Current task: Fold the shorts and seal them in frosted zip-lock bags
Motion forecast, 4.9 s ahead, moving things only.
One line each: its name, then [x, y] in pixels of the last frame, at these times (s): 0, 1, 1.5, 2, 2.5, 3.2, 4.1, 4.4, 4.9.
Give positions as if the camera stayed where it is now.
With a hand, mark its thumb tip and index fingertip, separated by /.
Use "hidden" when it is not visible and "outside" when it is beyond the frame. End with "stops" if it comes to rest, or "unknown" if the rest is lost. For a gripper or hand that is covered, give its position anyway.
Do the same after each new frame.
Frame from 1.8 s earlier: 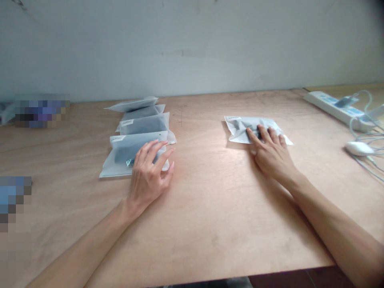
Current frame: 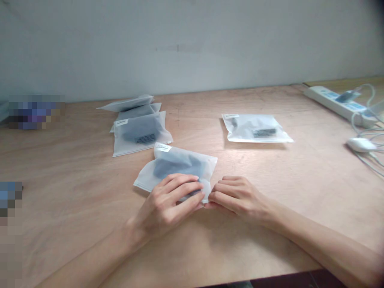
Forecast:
frosted zip-lock bag: [176, 174] [186, 156] [197, 149] [196, 149] [200, 152] [200, 161] [202, 161] [201, 158] [203, 145]
navy blue shorts: hidden hidden hidden hidden hidden [198, 166] [205, 200] [203, 197] [203, 185]
left hand: [200, 202]/[205, 195] [179, 176]/[184, 177] [168, 165]/[168, 166] [173, 170]/[175, 170] [174, 172]/[178, 171] [187, 185]/[193, 161] [181, 181]/[194, 164] [179, 177]/[190, 163] [182, 178]/[183, 159]
right hand: [208, 201]/[215, 206] [229, 171]/[224, 177] [240, 163]/[235, 169] [226, 164]/[228, 160] [213, 184]/[199, 170] [208, 186]/[204, 174] [217, 212]/[211, 214] [213, 200]/[200, 193] [215, 197]/[200, 187]

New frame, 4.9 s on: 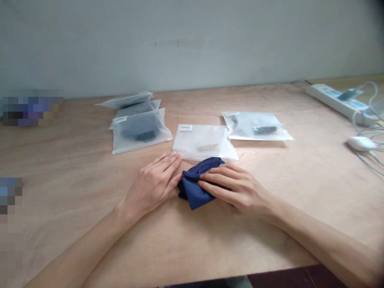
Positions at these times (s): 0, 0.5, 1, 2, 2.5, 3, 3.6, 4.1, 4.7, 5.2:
frosted zip-lock bag: [203, 142] [200, 136] [197, 131] stops
navy blue shorts: [203, 182] [202, 195] [206, 195] [213, 182] [213, 181] [196, 175] [195, 170] [196, 167] stops
left hand: [181, 175]/[183, 157] [177, 172]/[180, 151] [179, 173]/[182, 153] [189, 214]/[200, 196] [190, 208]/[195, 195] [171, 181]/[161, 185] [151, 175]/[156, 175] [149, 158]/[149, 153] [146, 151]/[146, 150] [149, 151]/[146, 152]
right hand: [214, 194]/[200, 184] [211, 211]/[198, 197] [216, 189]/[204, 180] [226, 161]/[221, 153] [219, 176]/[213, 172] [228, 156]/[229, 148] [242, 155]/[241, 138] [240, 150]/[242, 149] [246, 142]/[254, 143] [247, 143]/[255, 139]

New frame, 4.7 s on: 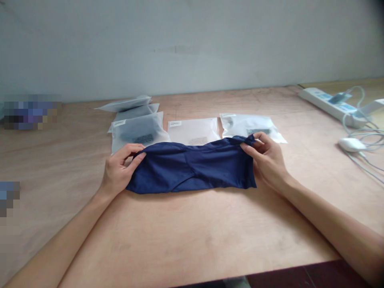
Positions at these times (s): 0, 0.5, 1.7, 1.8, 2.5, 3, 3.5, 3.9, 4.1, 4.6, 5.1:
navy blue shorts: [192, 167] [194, 168] [198, 210] [197, 211] [198, 210] [198, 208] [198, 207] [198, 206] [199, 204] stops
left hand: [144, 153]/[144, 153] [148, 154]/[145, 154] [102, 225]/[138, 212] [121, 205]/[154, 191] [170, 221]/[188, 185] [170, 220]/[188, 184] unknown
right hand: [241, 144]/[249, 145] [242, 145]/[250, 142] [335, 258]/[252, 216] [316, 255]/[238, 214] [246, 223]/[264, 216] [228, 183]/[214, 172] [229, 202]/[213, 164] [212, 197]/[204, 164] [216, 195]/[206, 162] unknown

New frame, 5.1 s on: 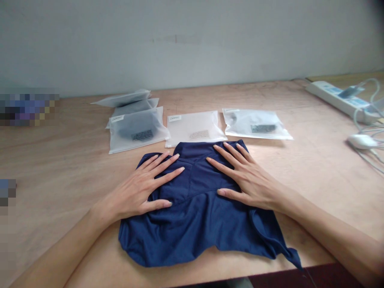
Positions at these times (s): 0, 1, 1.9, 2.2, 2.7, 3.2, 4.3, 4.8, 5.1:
navy blue shorts: [200, 202] [199, 199] [202, 198] [203, 186] [196, 176] [194, 175] [195, 171] stops
left hand: [171, 204]/[182, 170] outside/[164, 240] [137, 231]/[134, 226] [147, 166]/[147, 173] [148, 158]/[145, 146] [148, 164]/[151, 154] [166, 184]/[180, 167] unknown

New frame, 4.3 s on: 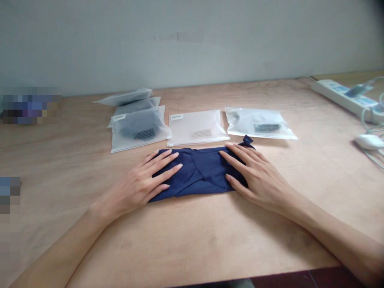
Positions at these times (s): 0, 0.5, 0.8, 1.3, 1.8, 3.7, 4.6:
navy blue shorts: [197, 171] [198, 171] [199, 171] [199, 171] [200, 171] [217, 176] [188, 180]
right hand: [228, 174]/[221, 152] [225, 178]/[215, 155] [229, 169]/[219, 155] [237, 155]/[232, 147] [237, 151]/[244, 133] [247, 154]/[238, 146] [203, 186]/[189, 159]

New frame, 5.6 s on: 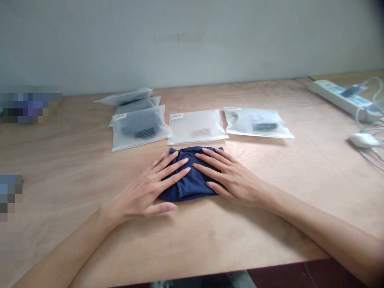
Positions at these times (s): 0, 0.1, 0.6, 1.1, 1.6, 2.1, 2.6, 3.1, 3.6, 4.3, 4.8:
frosted zip-lock bag: [197, 127] [197, 127] [197, 127] [197, 127] [197, 127] [197, 127] [197, 127] [197, 127] [197, 127] [198, 126] [194, 135]
navy blue shorts: [191, 174] [192, 173] [193, 173] [193, 173] [198, 173] [202, 173] [202, 173] [192, 181] [198, 176] [200, 171] [198, 178]
right hand: [208, 184]/[193, 165] [208, 184]/[194, 165] [210, 182]/[195, 166] [210, 182]/[195, 166] [217, 162]/[226, 156] [224, 166]/[219, 145] [221, 176]/[223, 151] [213, 215]/[200, 213] [206, 209]/[204, 184] [217, 182]/[203, 168] [218, 189]/[203, 178]

